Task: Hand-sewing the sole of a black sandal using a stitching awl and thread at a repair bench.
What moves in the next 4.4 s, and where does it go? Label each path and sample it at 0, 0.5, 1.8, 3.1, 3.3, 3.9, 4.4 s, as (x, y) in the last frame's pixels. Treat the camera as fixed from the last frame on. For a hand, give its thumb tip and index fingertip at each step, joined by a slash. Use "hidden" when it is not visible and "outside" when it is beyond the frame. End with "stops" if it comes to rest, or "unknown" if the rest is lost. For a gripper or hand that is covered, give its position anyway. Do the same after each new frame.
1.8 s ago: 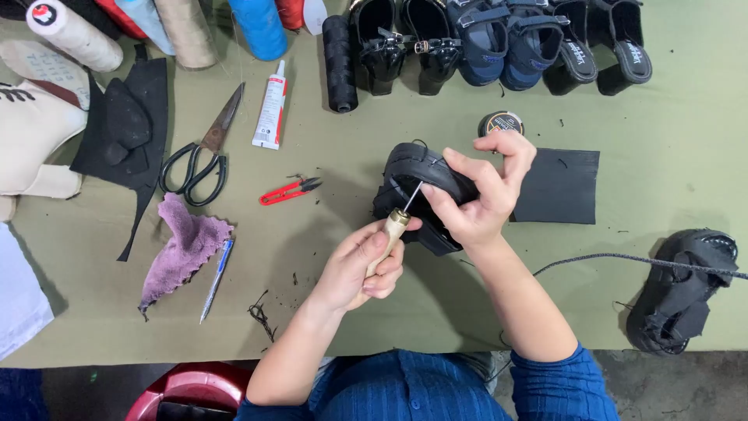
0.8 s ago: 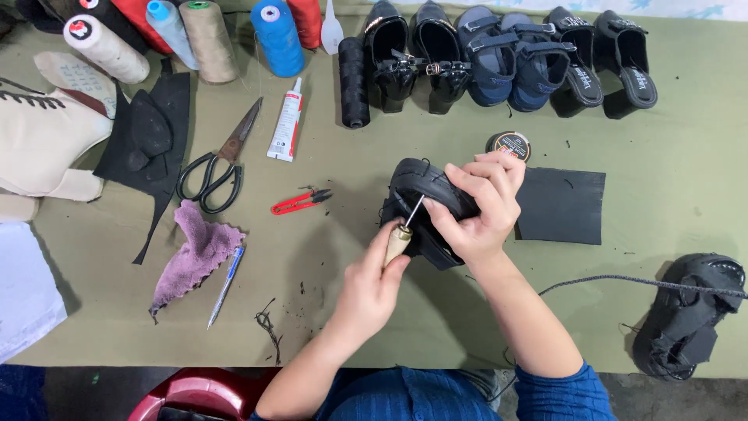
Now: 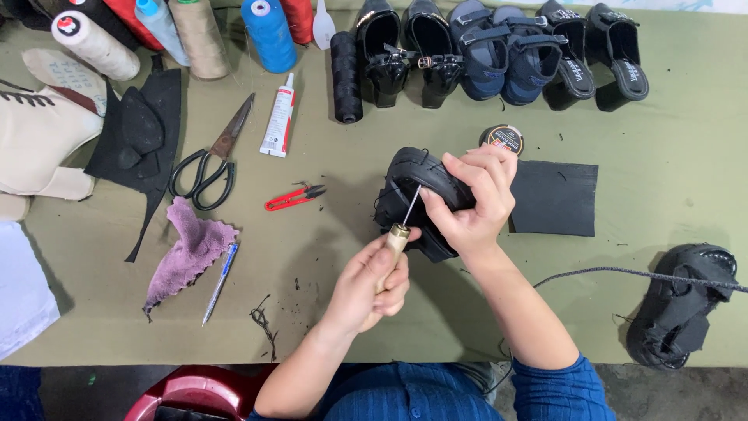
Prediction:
black sandal: (425, 202) (423, 203) (439, 196) (444, 199) (444, 202) (400, 250) (399, 245)
wooden-handled stitching awl: (399, 235) (398, 237) (410, 248) (368, 291) (204, 291) (344, 214) (352, 205)
long black thread: (424, 154) (424, 154) (475, 270) (484, 277) (484, 277) (431, 226) (463, 240)
left hand: (388, 249)/(416, 232) (389, 255)/(406, 230) (409, 271)/(408, 238) (382, 308)/(377, 270) (249, 294)/(263, 288) (362, 214)/(365, 204) (369, 205)/(373, 199)
right hand: (422, 185)/(444, 158) (422, 182)/(446, 158) (462, 180)/(484, 151) (467, 180)/(491, 152) (468, 187)/(503, 151) (428, 272)/(435, 213) (494, 244)/(468, 255)

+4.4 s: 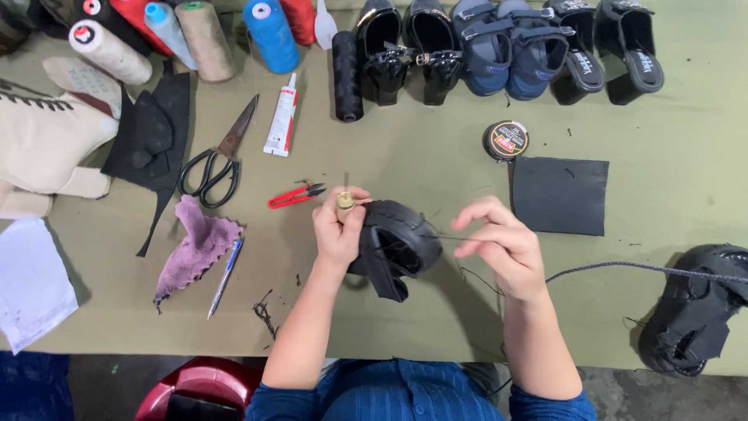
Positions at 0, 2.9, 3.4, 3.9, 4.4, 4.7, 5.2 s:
black sandal: (392, 243) (369, 281) (376, 262) (356, 244) (348, 251) stops
wooden-handled stitching awl: (345, 203) (320, 231) (318, 228) (300, 279) (289, 291) (287, 296) (282, 310)
long black thread: (456, 239) (502, 305) stops
left hand: (361, 203)/(367, 198) (336, 236)/(349, 237) (336, 228)/(345, 223) (320, 304)/(289, 277) (311, 302)/(244, 303) (311, 307)/(245, 298) (304, 320)/(233, 313)
right hand: (482, 243)/(458, 254) outside (373, 296)/(388, 251) (383, 273)/(384, 239) (372, 284)/(371, 256) (373, 291)/(368, 262) (368, 290)/(362, 265)

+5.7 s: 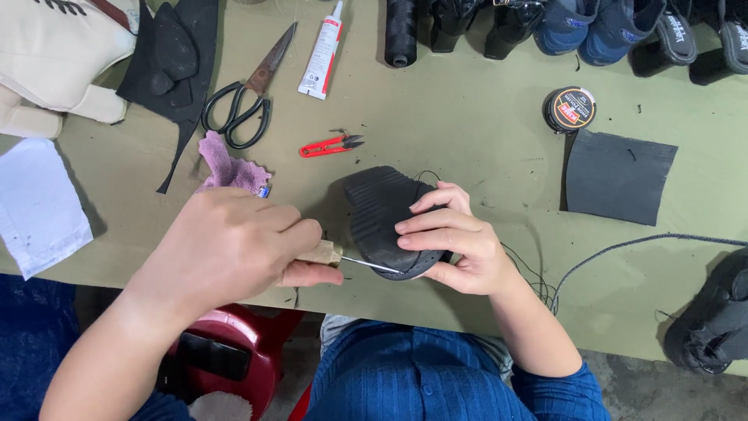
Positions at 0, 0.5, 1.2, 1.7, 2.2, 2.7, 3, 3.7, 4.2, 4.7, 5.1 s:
black sandal: (392, 221) (391, 218) (409, 217) (435, 215) (440, 214) (425, 201) (408, 200) (409, 196) (409, 195) (405, 184) (394, 175)
wooden-handled stitching awl: (328, 253) (339, 281) (346, 210) (377, 216) (382, 222) (360, 234) (367, 243) (332, 248) (321, 222) (321, 207) (322, 186)
long black thread: (538, 282) (538, 282) (538, 282) (462, 243) (473, 245) (534, 284) (535, 291) (538, 288) (537, 287) (542, 288) (536, 286)
left hand: (344, 272)/(278, 253) (340, 276)/(290, 265) (410, 262)/(366, 226) (440, 247)/(398, 220) (441, 242)/(402, 224) (393, 207)/(369, 224) (404, 232)/(395, 220) (376, 262)/(381, 265) (362, 250)/(367, 256) (354, 240)/(357, 243) (338, 219)/(345, 218)
right hand: (416, 267)/(402, 245) (417, 262)/(407, 239) (424, 255)/(432, 219) (479, 251)/(479, 256) (499, 259)/(501, 260) (492, 233)/(490, 244) (464, 242)/(464, 256) (479, 242)/(475, 257) (483, 247)/(476, 262) (488, 237)/(478, 252) (470, 234)/(465, 244)

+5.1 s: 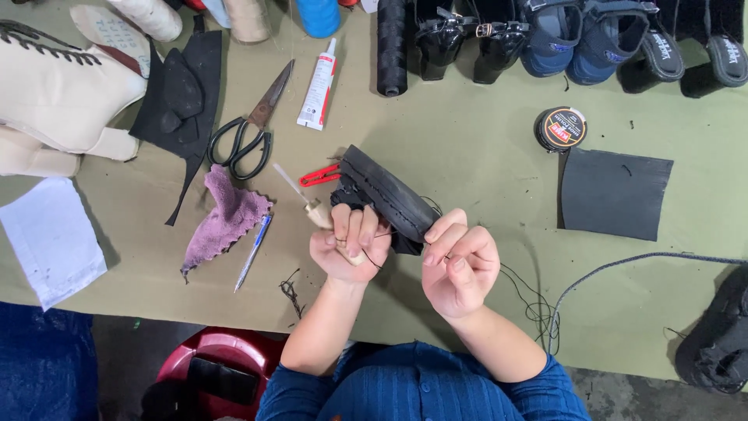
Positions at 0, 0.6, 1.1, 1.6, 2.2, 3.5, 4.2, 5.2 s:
black sandal: (383, 201) (386, 203) (393, 214) (389, 230) (393, 232) (425, 272) (428, 248) (431, 243)
wooden-handled stitching awl: (317, 213) (318, 216) (346, 223) (333, 233) (337, 229) (405, 249) (426, 245) (428, 239)
long black thread: (532, 304) (528, 303) (466, 289) (472, 260) (461, 256) (513, 268) stops
left hand: (333, 244)/(340, 243) (355, 210)/(344, 166) (376, 234)/(373, 190) (361, 253)/(364, 207) (365, 250)/(368, 204) (417, 262)/(407, 230) (422, 259)/(421, 235) (425, 252)/(425, 225)
right hand: (456, 257)/(452, 267) (452, 257)/(452, 264) (495, 316)/(492, 313) (496, 355)/(494, 352) (516, 333)/(512, 335) (487, 269)/(488, 263) (448, 260)/(454, 248) (451, 255)/(451, 249)

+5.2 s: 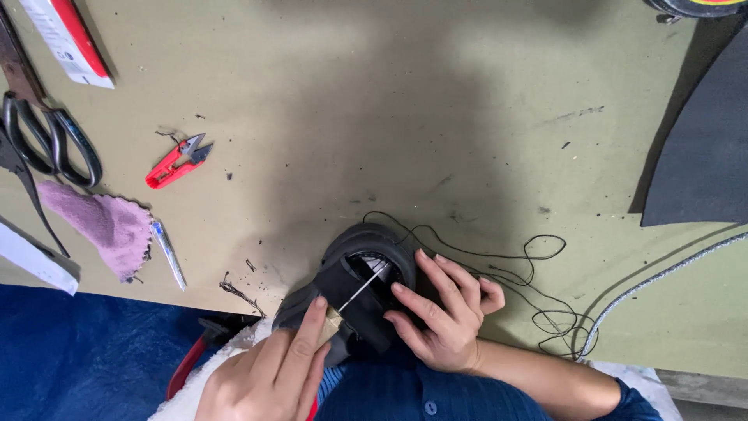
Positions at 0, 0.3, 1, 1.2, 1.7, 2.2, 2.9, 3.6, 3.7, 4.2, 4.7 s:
black sandal: (356, 287) (362, 284) (356, 280) (358, 279) (360, 271) (363, 273) (374, 325) (391, 296) (394, 296) (390, 291) (388, 289)
wooden-handled stitching awl: (328, 320) (329, 320) (327, 315) (333, 314) (348, 305) (356, 299) (346, 369) (374, 326) (377, 322) (384, 322) (391, 318)
left hand: (325, 343)/(319, 299) (325, 347)/(320, 300) (320, 340)/(315, 293) (329, 338)/(320, 291) (347, 330)/(334, 280) (355, 328)/(340, 276) (336, 400)/(345, 345) (366, 349)/(377, 303) (369, 344)/(380, 300) (381, 343)/(384, 305) (386, 339)/(391, 304)
right hand: (389, 307)/(395, 286) (391, 304)/(394, 283) (392, 301)/(392, 281) (393, 300)/(389, 283) (395, 293)/(390, 280) (396, 295)/(391, 281) (445, 375)/(430, 254) (401, 320)/(397, 271) (404, 319)/(396, 270) (404, 314)/(395, 272) (401, 314)/(399, 277)

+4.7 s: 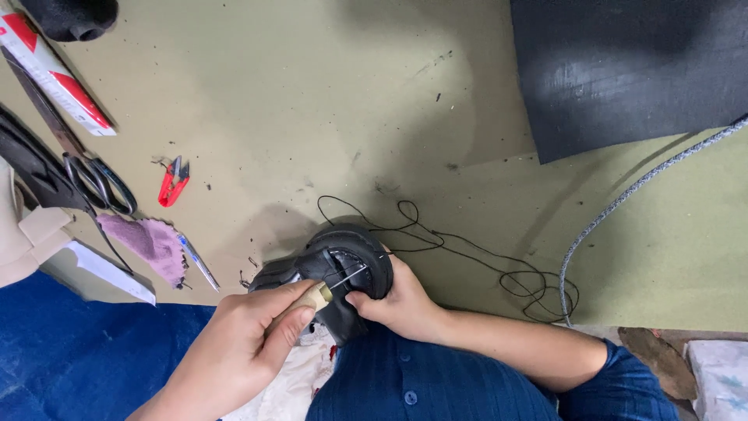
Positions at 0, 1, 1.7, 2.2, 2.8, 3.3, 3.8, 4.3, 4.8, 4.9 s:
black sandal: (335, 272) (333, 276) (194, 390) outside outside outside outside outside outside outside
wooden-handled stitching awl: (318, 295) (319, 297) (192, 418) outside outside outside outside outside outside outside
long black thread: (456, 244) (456, 244) (306, 341) outside outside outside (25, 294) (44, 228) outside outside
left hand: (307, 313)/(324, 283) (307, 317)/(323, 282) outside/(188, 392) outside outside outside outside outside outside/(71, 410) outside/(70, 409)
right hand: (350, 294)/(347, 260) (342, 302)/(340, 257) outside unknown

